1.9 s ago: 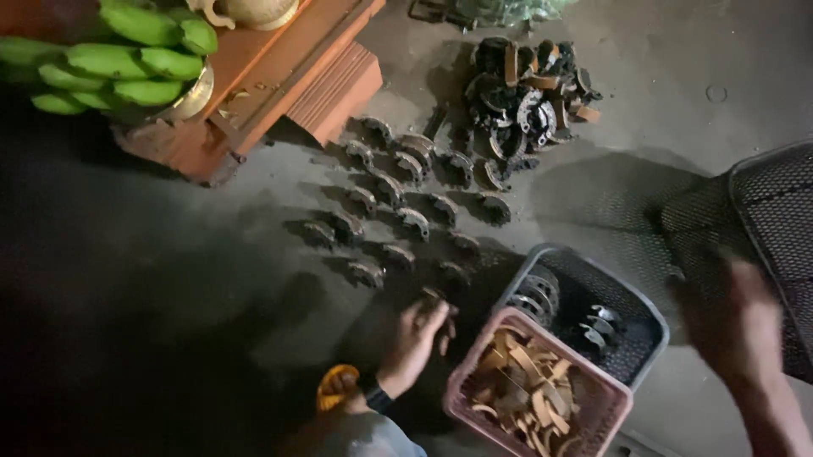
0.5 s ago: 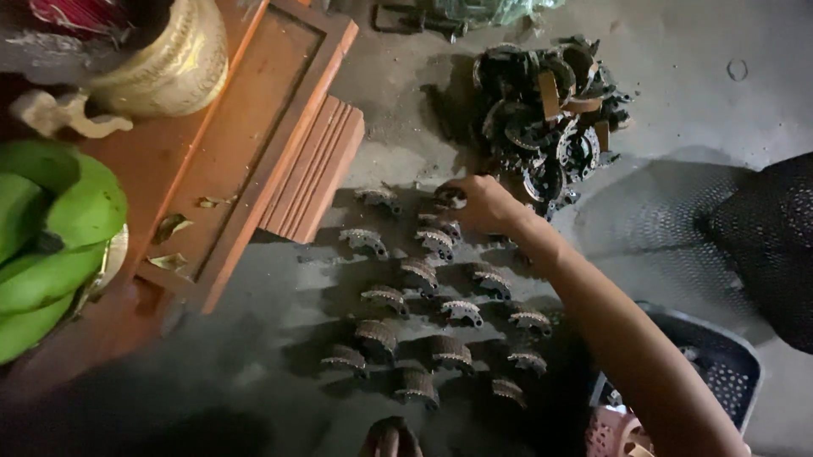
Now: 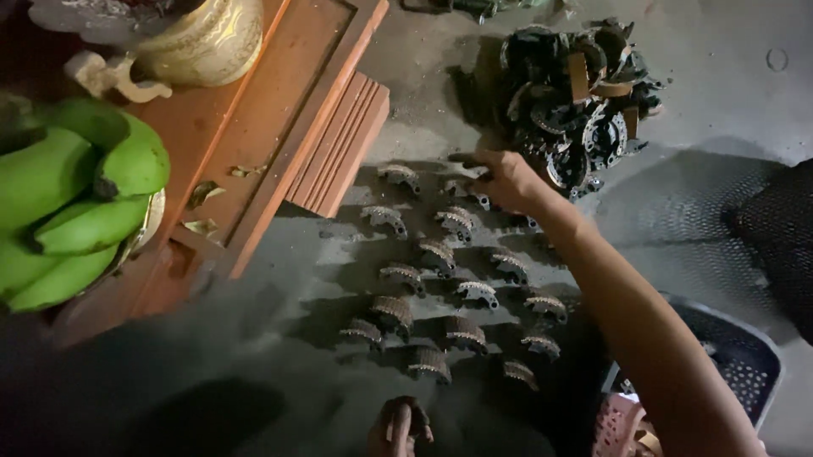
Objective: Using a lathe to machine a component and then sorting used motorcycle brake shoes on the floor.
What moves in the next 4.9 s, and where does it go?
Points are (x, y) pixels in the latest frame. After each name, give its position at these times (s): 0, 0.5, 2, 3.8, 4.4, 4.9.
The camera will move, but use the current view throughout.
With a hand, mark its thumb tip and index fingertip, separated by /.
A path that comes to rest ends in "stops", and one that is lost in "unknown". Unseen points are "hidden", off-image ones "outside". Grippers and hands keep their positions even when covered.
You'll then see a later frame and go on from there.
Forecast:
dark curved brake shoe: hidden (404, 418) (403, 433) (391, 441) hidden hidden
right hand: (467, 191)/(456, 164) (477, 193)/(458, 176) (479, 176)/(469, 164) (486, 257)/(482, 232) (437, 265)/(444, 227) (429, 260)/(434, 225)

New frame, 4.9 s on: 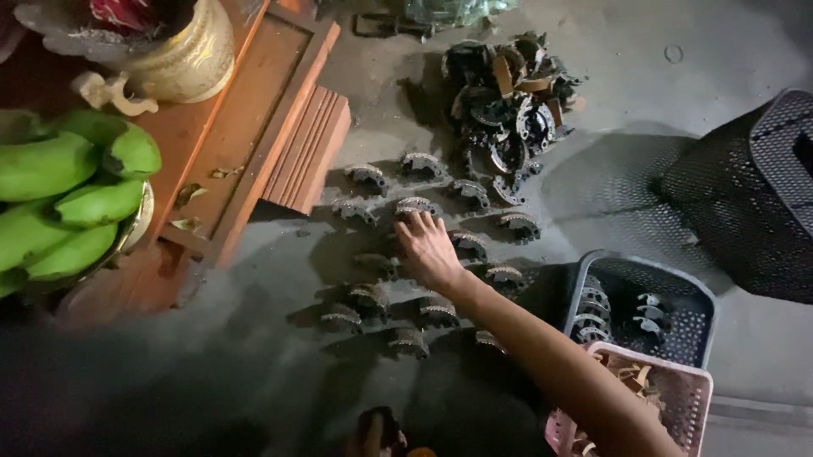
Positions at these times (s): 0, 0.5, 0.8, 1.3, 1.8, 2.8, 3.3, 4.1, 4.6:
dark curved brake shoe: hidden (363, 450) (411, 338) (486, 215) hidden hidden hidden hidden hidden
right hand: (401, 260)/(399, 225) (477, 217)/(473, 194) (687, 199)/(695, 184) (629, 236)/(631, 207) (496, 130)/(510, 54) (564, 124)/(578, 89) (578, 154)/(573, 135) (540, 134)/(545, 111) (586, 91)/(614, 82)

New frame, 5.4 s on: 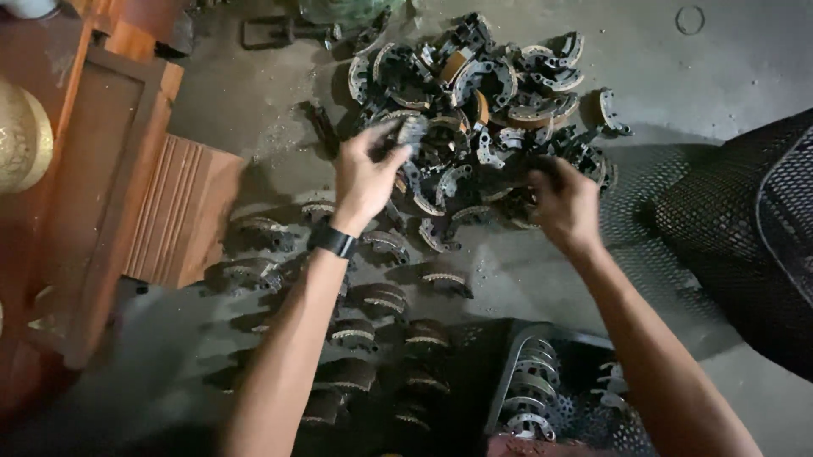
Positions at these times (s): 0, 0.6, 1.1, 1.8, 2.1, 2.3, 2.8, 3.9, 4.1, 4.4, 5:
black wire mesh basket: (747, 235) (747, 235) (747, 235) (747, 235) (747, 235) (747, 235) (747, 235) outside outside (798, 130) (798, 130)
worn curved brake shoe: hidden hidden hidden (559, 226) (567, 245) (618, 229) (577, 281) stops
worn curved brake shoe: hidden hidden hidden (553, 240) (554, 262) (588, 260) (571, 302) stops
left hand: (411, 149)/(395, 124) (401, 173)/(402, 163) (393, 199)/(405, 198) (414, 212)/(413, 213) (405, 190)/(402, 184) (390, 179)/(392, 176) (382, 136)/(366, 123) (420, 231)/(419, 142) (415, 235)/(415, 144) (411, 237)/(408, 146) (408, 239)/(405, 149)
right hand: (533, 176)/(530, 165) (639, 158)/(602, 148) (469, 198)/(447, 180) (542, 240)/(556, 218) (549, 261)/(554, 244) (587, 236)/(596, 227) (603, 284)/(602, 260) (764, 332)/(776, 318) (787, 204)/(803, 191) (601, 175)/(631, 137) (588, 210)/(596, 205)

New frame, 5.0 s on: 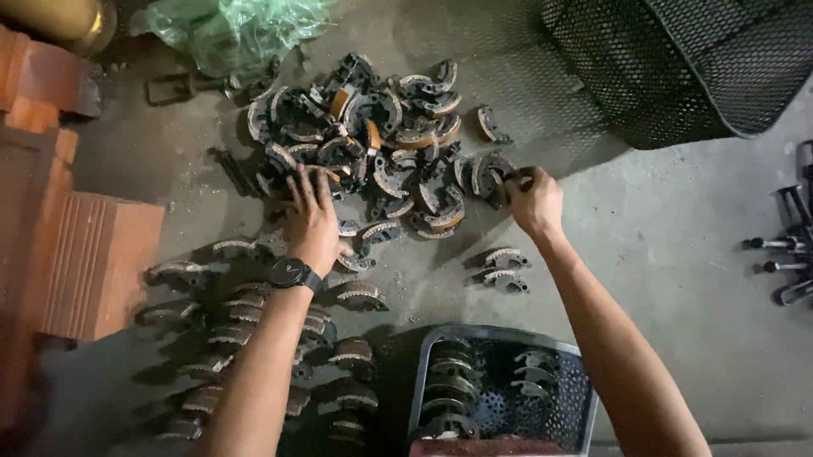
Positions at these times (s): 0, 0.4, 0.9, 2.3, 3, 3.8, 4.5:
right hand: (513, 181)/(520, 174) (470, 178)/(465, 152) (432, 198)/(440, 175) (431, 156)/(431, 121) (433, 239)/(434, 221) (415, 155)/(436, 131) (385, 129)/(407, 119)

